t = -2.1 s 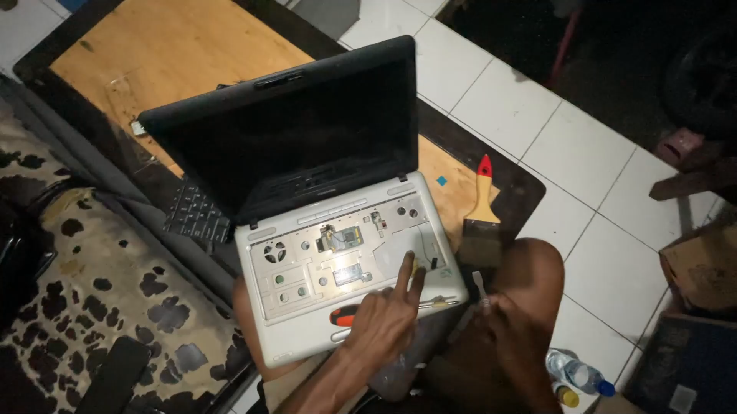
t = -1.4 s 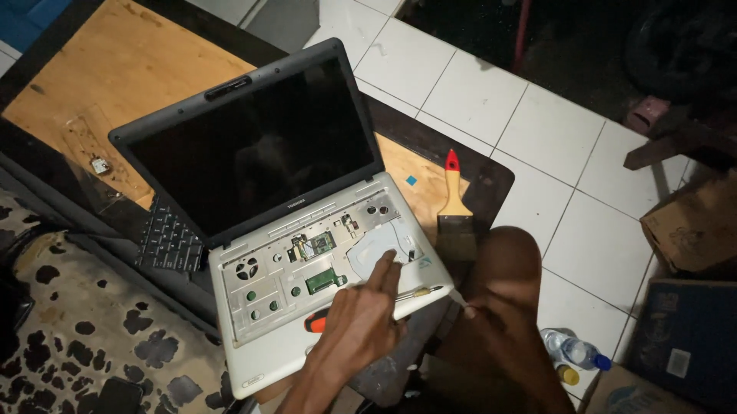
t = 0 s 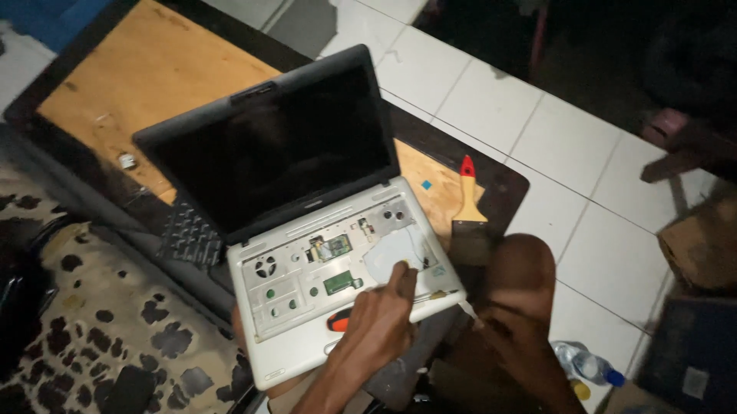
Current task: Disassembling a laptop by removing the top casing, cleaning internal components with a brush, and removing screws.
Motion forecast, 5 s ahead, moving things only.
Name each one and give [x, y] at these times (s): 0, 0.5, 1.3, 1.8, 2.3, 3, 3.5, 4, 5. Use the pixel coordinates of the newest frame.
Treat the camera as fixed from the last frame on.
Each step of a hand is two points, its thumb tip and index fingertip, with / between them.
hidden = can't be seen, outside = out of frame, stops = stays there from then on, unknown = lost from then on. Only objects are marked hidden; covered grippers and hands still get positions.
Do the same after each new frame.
silver laptop top casing: [341, 282] [340, 280] [341, 283] [341, 280] [349, 275] [352, 280] [346, 281] [357, 279] [370, 342]
open Toshiba laptop: [313, 208] [286, 219] [296, 219] [293, 220] [288, 222] [203, 265] stops
orange-handled screwdriver: [351, 316] [351, 319] [356, 321] [359, 311] [368, 319] [286, 408] [212, 362] [199, 382] [218, 375]
thin metal pry tool: [469, 310] [472, 309] [441, 318] [431, 337] [452, 324] [486, 304] [491, 297] [531, 266] [492, 229]
left hand: [402, 325]/[409, 274] [401, 319]/[408, 276] [395, 316]/[409, 281] [431, 334]/[419, 282] [441, 322]/[425, 274] [355, 355]/[329, 318] [239, 351]/[236, 363] [240, 367]/[246, 352] [273, 404]/[262, 371]
right hand: [478, 322]/[477, 333] [477, 322]/[478, 331] [441, 320]/[441, 329] [428, 343]/[422, 344] [442, 323]/[439, 328] [465, 275]/[463, 273] [471, 263]/[466, 265] [505, 273]/[517, 271] [465, 234]/[455, 246]

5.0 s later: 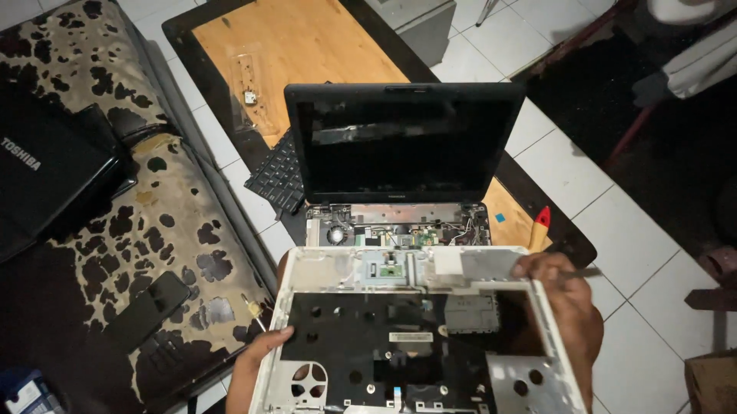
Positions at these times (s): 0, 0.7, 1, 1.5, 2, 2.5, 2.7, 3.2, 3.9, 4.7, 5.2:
silver laptop top casing: [412, 336] [387, 328] [387, 329] [388, 329] [391, 328] [391, 327] [391, 326] [416, 299] [469, 275] [451, 211] [426, 191]
open Toshiba laptop: [397, 204] [397, 204] [397, 204] [397, 204] [392, 190] stops
paintbrush with yellow and red handle: [538, 239] [538, 239] [538, 239] [535, 244] [533, 247] [532, 249] [531, 249] [546, 272] [420, 265] [443, 353] [533, 313]
orange-handled screwdriver: [254, 313] [250, 326] [259, 323] [264, 324] [271, 324] [264, 332] [261, 331] [270, 305] [335, 285] [309, 246] [275, 248]
thin metal pry tool: [576, 274] [502, 208] [495, 199] [495, 204] [495, 209] [496, 214] [496, 214] hidden hidden hidden hidden
left hand: [293, 360]/[291, 326] [289, 335]/[288, 332] [286, 338]/[296, 333] [294, 333]/[297, 334] [300, 330]/[306, 329] [298, 329]/[291, 326] [297, 327]/[296, 321] [314, 316]/[308, 305] [384, 290]/[390, 266] [344, 235]/[351, 206] [308, 233]/[319, 216]
right hand: [546, 270]/[531, 278] [493, 203]/[506, 206] [485, 204]/[500, 205] [479, 140]/[492, 87] [451, 102]/[447, 74] [523, 234]/[536, 259] [525, 246]/[536, 263] [539, 263]/[545, 256] [399, 263]/[390, 232] [390, 379]/[379, 362] [609, 360]/[524, 289]

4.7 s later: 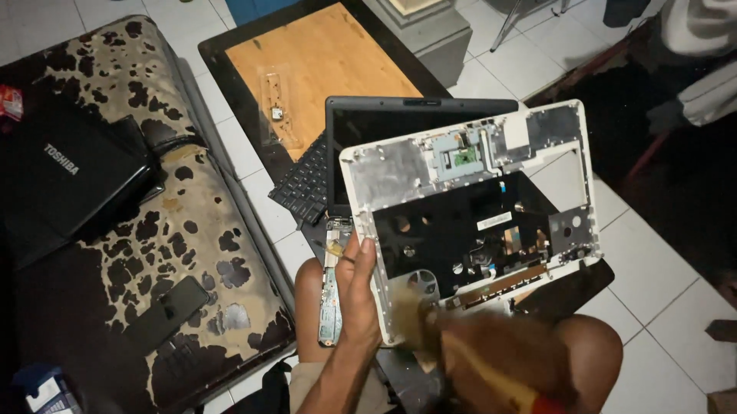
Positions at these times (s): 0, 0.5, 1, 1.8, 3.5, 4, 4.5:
silver laptop top casing: [474, 222] [450, 203] [408, 229] [450, 289] [471, 223] [440, 226] [423, 237]
paintbrush with yellow and red handle: [466, 359] [560, 318] [622, 310] [619, 208] [576, 367] [645, 320] [646, 318]
orange-handled screwdriver: [336, 250] [305, 249] [267, 259] [308, 284] [319, 247] [292, 256] [280, 254]
left hand: [371, 240]/[377, 214] [338, 237]/[346, 222] [297, 249]/[315, 236] [344, 278]/[343, 255] [343, 237]/[371, 253] [321, 244]/[341, 229] [308, 247]/[320, 237]
right hand: [414, 380]/[405, 363] [637, 364]/[551, 294] [602, 291]/[601, 271] [608, 193]/[607, 165] [605, 326]/[612, 323] [631, 304]/[615, 284] [615, 306]/[603, 285]

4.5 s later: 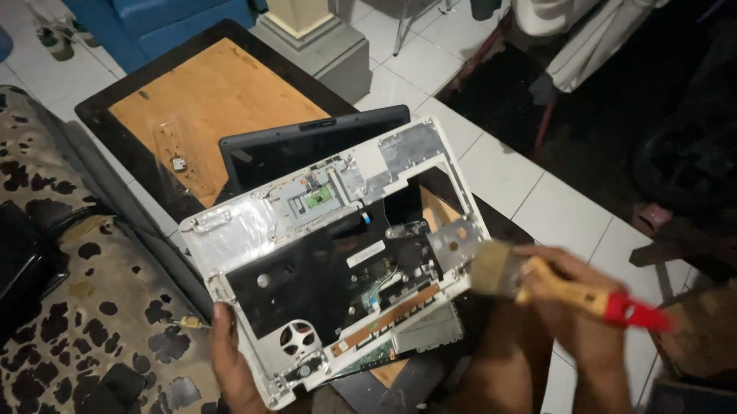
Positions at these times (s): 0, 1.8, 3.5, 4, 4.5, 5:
silver laptop top casing: [343, 260] [436, 269] [354, 236] [347, 276] [409, 301] [459, 317]
paintbrush with yellow and red handle: [547, 285] [405, 375] [528, 314] [567, 296] [487, 271] [423, 289]
orange-handled screwdriver: [191, 322] [296, 290] [198, 313] [187, 319] [250, 314] [303, 310]
left hand: [218, 308]/[239, 289] [326, 278]/[327, 309] [227, 293]/[254, 267] [218, 302]/[241, 293] [285, 307]/[276, 339] [336, 302]/[331, 335]
right hand: [521, 281]/[508, 264] [488, 250]/[344, 229] [503, 318]/[569, 320] [549, 275]/[530, 268] [479, 253]/[473, 224] [429, 270]/[411, 245]

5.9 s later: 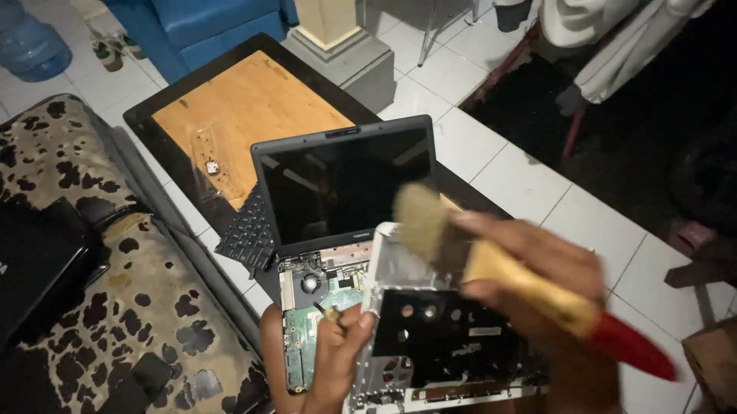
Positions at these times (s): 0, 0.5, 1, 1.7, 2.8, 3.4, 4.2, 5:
silver laptop top casing: [461, 328] [478, 293] [417, 232] [393, 241] [641, 226] [392, 309] [430, 260] [406, 233]
paintbrush with yellow and red handle: [501, 273] [457, 309] [537, 359] [580, 331] [667, 262] [501, 348] [507, 335] [458, 253]
orange-handled screwdriver: [333, 315] [322, 298] [266, 288] [234, 302] [356, 335] [281, 302] [317, 355] [337, 354]
left hand: [369, 315]/[357, 348] [360, 291]/[371, 319] [302, 269]/[326, 260] [259, 281]/[289, 261] [360, 269]/[396, 275] [323, 305]/[306, 287] [341, 327]/[327, 278] [358, 327]/[338, 285]
right hand: [466, 277]/[469, 226] [476, 297]/[460, 282] [554, 332]/[534, 308] [585, 302]/[546, 306] [664, 342]/[664, 300] [454, 365]/[429, 359] [454, 322]/[445, 314] [439, 250]/[423, 229]

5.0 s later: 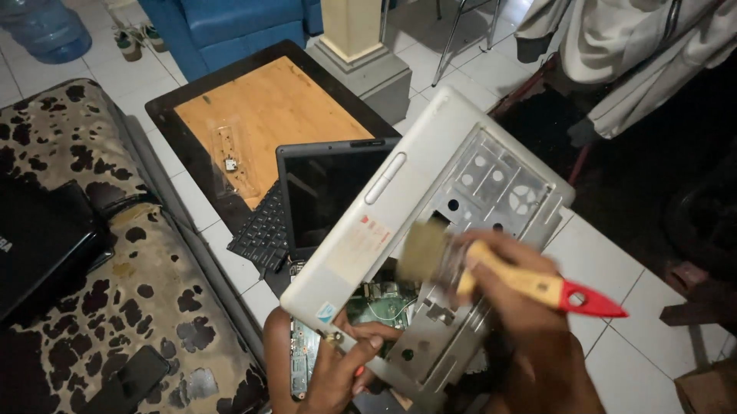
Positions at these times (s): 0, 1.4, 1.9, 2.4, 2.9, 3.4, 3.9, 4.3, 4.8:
silver laptop top casing: [428, 247] [376, 246] [85, 232] [168, 163] [228, 115] [210, 95] [242, 40] [290, 66] [305, 100]
paintbrush with yellow and red handle: [489, 271] [566, 258] [540, 290] [535, 314] [539, 321] [535, 313] [542, 320] [544, 322] [537, 320]
orange-handled screwdriver: [351, 362] [277, 351] [125, 364] [192, 253] [235, 189] [229, 178] [204, 143] [230, 122] [248, 126]
left hand: [376, 337]/[355, 293] [311, 329]/[297, 288] [120, 324]/[34, 313] [165, 211]/[161, 211] [226, 138]/[221, 147] [218, 124]/[209, 126] [238, 102]/[229, 51] [277, 113]/[296, 67] [297, 140]/[307, 131]
right hand: [471, 267]/[456, 244] [540, 246]/[529, 229] [525, 277]/[516, 262] [529, 299]/[520, 288] [535, 309]/[532, 297] [529, 302]/[527, 292] [537, 312]/[532, 299] [541, 316]/[534, 301] [532, 307]/[524, 298]

